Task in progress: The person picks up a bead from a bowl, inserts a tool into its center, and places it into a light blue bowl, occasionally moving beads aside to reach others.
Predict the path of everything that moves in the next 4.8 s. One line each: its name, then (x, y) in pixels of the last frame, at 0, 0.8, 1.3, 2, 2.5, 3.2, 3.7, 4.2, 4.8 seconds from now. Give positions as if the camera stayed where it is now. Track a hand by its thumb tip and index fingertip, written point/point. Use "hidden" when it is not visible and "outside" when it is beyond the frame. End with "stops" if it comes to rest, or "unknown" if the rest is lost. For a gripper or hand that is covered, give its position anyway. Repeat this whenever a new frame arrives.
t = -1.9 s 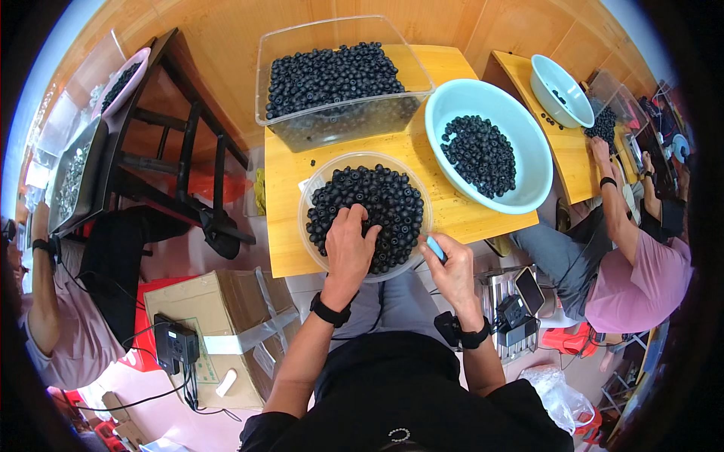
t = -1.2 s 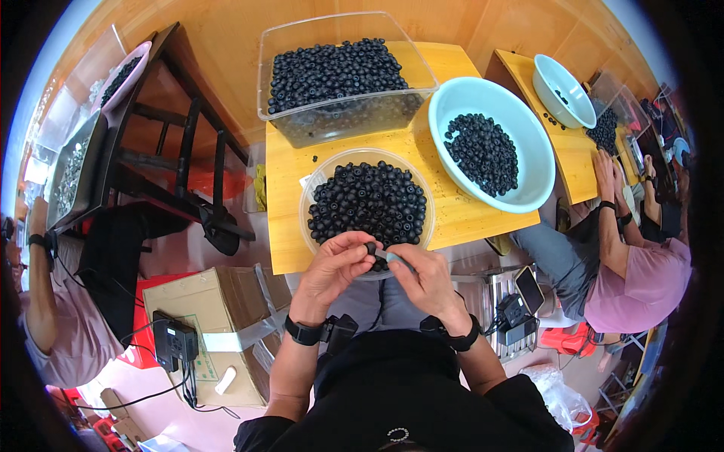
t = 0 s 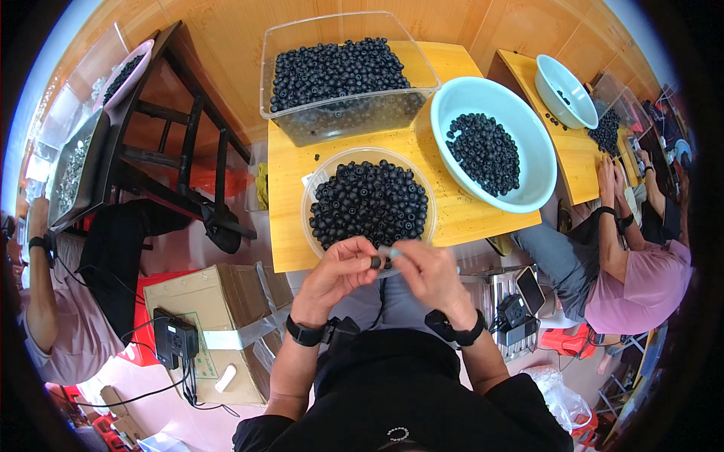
small blade tool with light blue handle: (394, 254) (390, 264) (399, 266) (463, 230) (516, 272) (462, 280) (434, 286) (434, 284) (425, 276)
black bead: hidden hidden hidden hidden hidden hidden hidden (358, 257) (385, 265)
left hand: (365, 261)/(371, 251) (364, 256)/(368, 246) (370, 264)/(372, 248) (339, 263)/(342, 257) (352, 298)/(356, 293) (324, 267)/(327, 259) (346, 230)/(350, 221) (361, 258)/(353, 245) (376, 267)/(385, 251)
right hand: (394, 259)/(395, 250) (392, 270)/(392, 259) (388, 274)/(389, 253) (450, 226)/(455, 207) (475, 271)/(471, 248) (427, 288)/(420, 269) (414, 286)/(408, 283) (415, 284)/(410, 281) (424, 278)/(418, 273)

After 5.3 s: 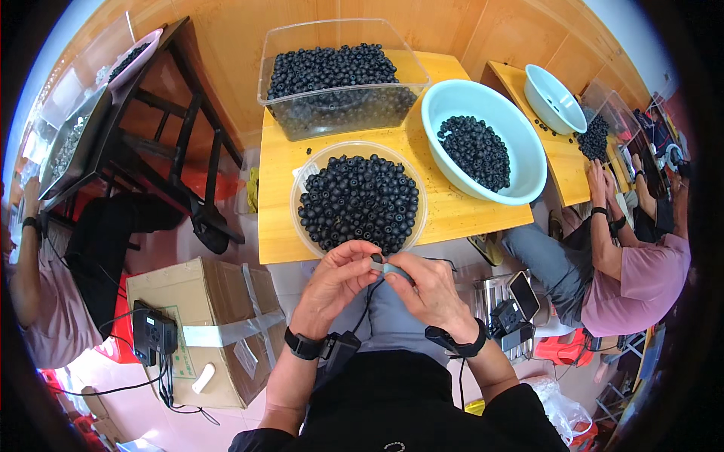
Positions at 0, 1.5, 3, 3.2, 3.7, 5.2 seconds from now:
small blade tool with light blue handle: (391, 269) (387, 266) (405, 250) (398, 280) (482, 192) (386, 266)
black bead: (377, 259) (371, 257) (379, 287) (374, 282) hidden hidden
left hand: (365, 262)/(372, 245) (358, 256)/(363, 246) (364, 277)/(369, 269) (367, 277)/(365, 265) (321, 242)/(320, 234) (359, 252)/(365, 241)
right hand: (387, 277)/(391, 269) (383, 277)/(388, 263) (394, 268)/(399, 258) (380, 290)/(380, 268) (462, 193)/(468, 167) (381, 273)/(385, 262)

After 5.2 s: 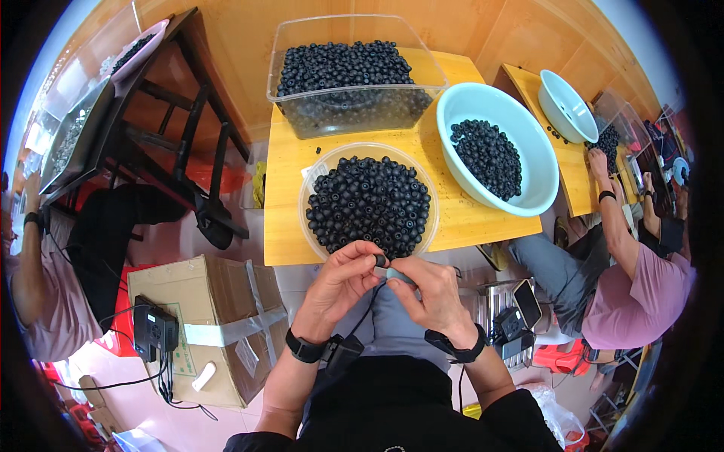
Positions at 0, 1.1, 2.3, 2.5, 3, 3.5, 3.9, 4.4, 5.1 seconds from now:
small blade tool with light blue handle: (395, 275) (404, 266) (431, 259) (507, 176) (455, 252) (444, 261) (421, 259) (398, 264) (416, 239)
left hand: (368, 259)/(375, 248) (359, 260)/(367, 250) (371, 265)/(369, 252) (340, 232)/(339, 225) (354, 236)/(354, 229) (364, 241)/(363, 225) (366, 248)/(373, 238) (373, 254)/(381, 241) (364, 258)/(369, 249)
right hand: (390, 282)/(394, 270) (399, 272)/(402, 260) (421, 266)/(422, 246) (499, 180)/(505, 157) (445, 252)/(448, 243) (436, 260)/(437, 255) (415, 263)/(416, 250) (395, 274)/(397, 261) (417, 243)/(419, 240)

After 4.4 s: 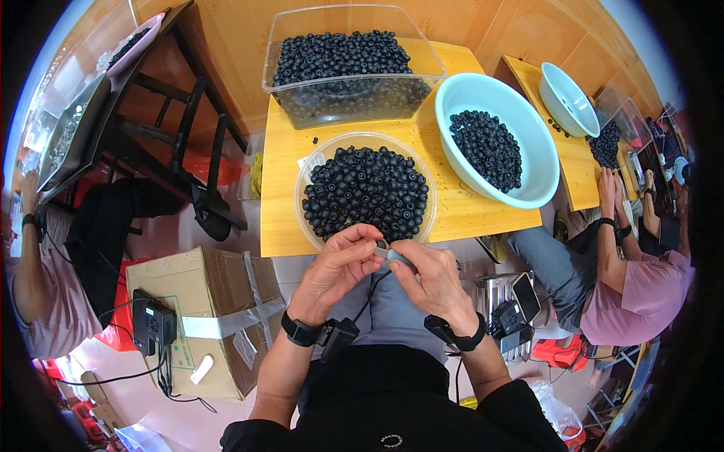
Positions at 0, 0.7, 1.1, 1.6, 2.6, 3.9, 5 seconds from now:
small blade tool with light blue handle: (395, 255) (413, 230) (394, 259) (393, 262) (414, 255) (428, 266) (412, 259)
black bead: (381, 245) (372, 251) (376, 249) (375, 252) (376, 264) (400, 270) hidden
left hand: (369, 245)/(377, 232) (359, 249)/(365, 240) (363, 248)/(368, 237) (364, 253)/(366, 240) (366, 265)/(364, 252) (379, 276)/(379, 255) (365, 253)/(373, 231)
right hand: (391, 265)/(394, 252) (414, 234)/(416, 231) (392, 269)/(394, 255) (390, 272)/(393, 258) (393, 268)/(397, 244) (400, 280)/(401, 265) (409, 264)/(413, 255)

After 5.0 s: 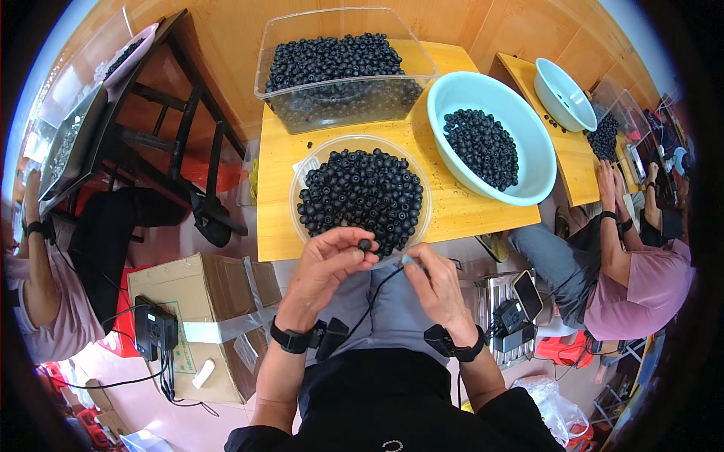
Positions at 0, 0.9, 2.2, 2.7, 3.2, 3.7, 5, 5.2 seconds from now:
small blade tool with light blue handle: (408, 261) (386, 268) (385, 272) (400, 259) (430, 236) stops
black bead: (364, 244) (368, 258) (367, 261) (368, 266) hidden hidden hidden hidden
left hand: (361, 256)/(368, 234) (357, 260)/(361, 249) (354, 262)/(358, 254) (358, 267)/(360, 257) (364, 264)/(361, 245) (316, 208)/(311, 189) (349, 237)/(353, 223) (347, 236)/(355, 223)
right hand: (405, 266)/(409, 257) (383, 276)/(387, 265) (383, 281)/(386, 269) (394, 268)/(398, 251) (419, 242)/(417, 221) (415, 235)/(429, 209) (411, 236)/(423, 209) (411, 236)/(422, 212)

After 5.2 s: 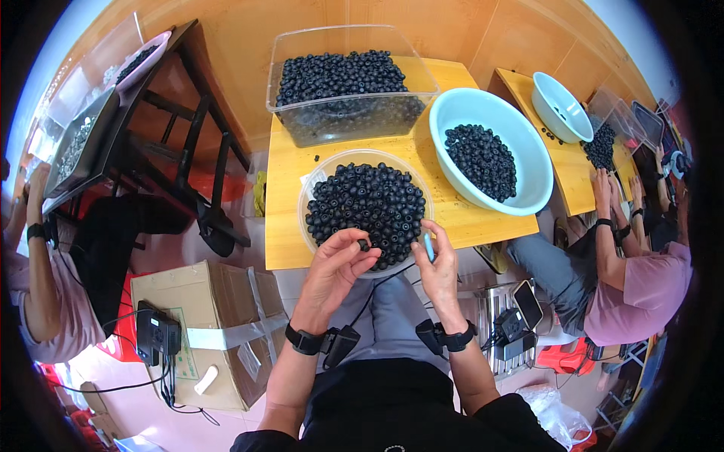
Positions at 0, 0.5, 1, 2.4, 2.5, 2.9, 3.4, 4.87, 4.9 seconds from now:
small blade tool with light blue handle: (429, 246) (397, 263) (387, 271) (397, 270) (397, 271) (407, 266) (488, 195) (386, 272) (386, 272)
black bead: (364, 244) (368, 251) (373, 261) (375, 272) (377, 278) (375, 286) hidden hidden hidden
left hand: (354, 245)/(361, 232) (360, 253)/(364, 241) (364, 261)/(366, 248) (365, 272)/(362, 264) (368, 278)/(363, 270) (371, 288)/(367, 277) (340, 236)/(333, 232) (361, 263)/(364, 253) (362, 263)/(364, 253)
right hand: (413, 246)/(424, 223) (398, 269)/(399, 260) (387, 278)/(388, 265) (372, 283)/(380, 260) (373, 288)/(378, 269) (385, 276)/(383, 273) (464, 198)/(469, 171) (386, 281)/(388, 266) (386, 281)/(388, 266)

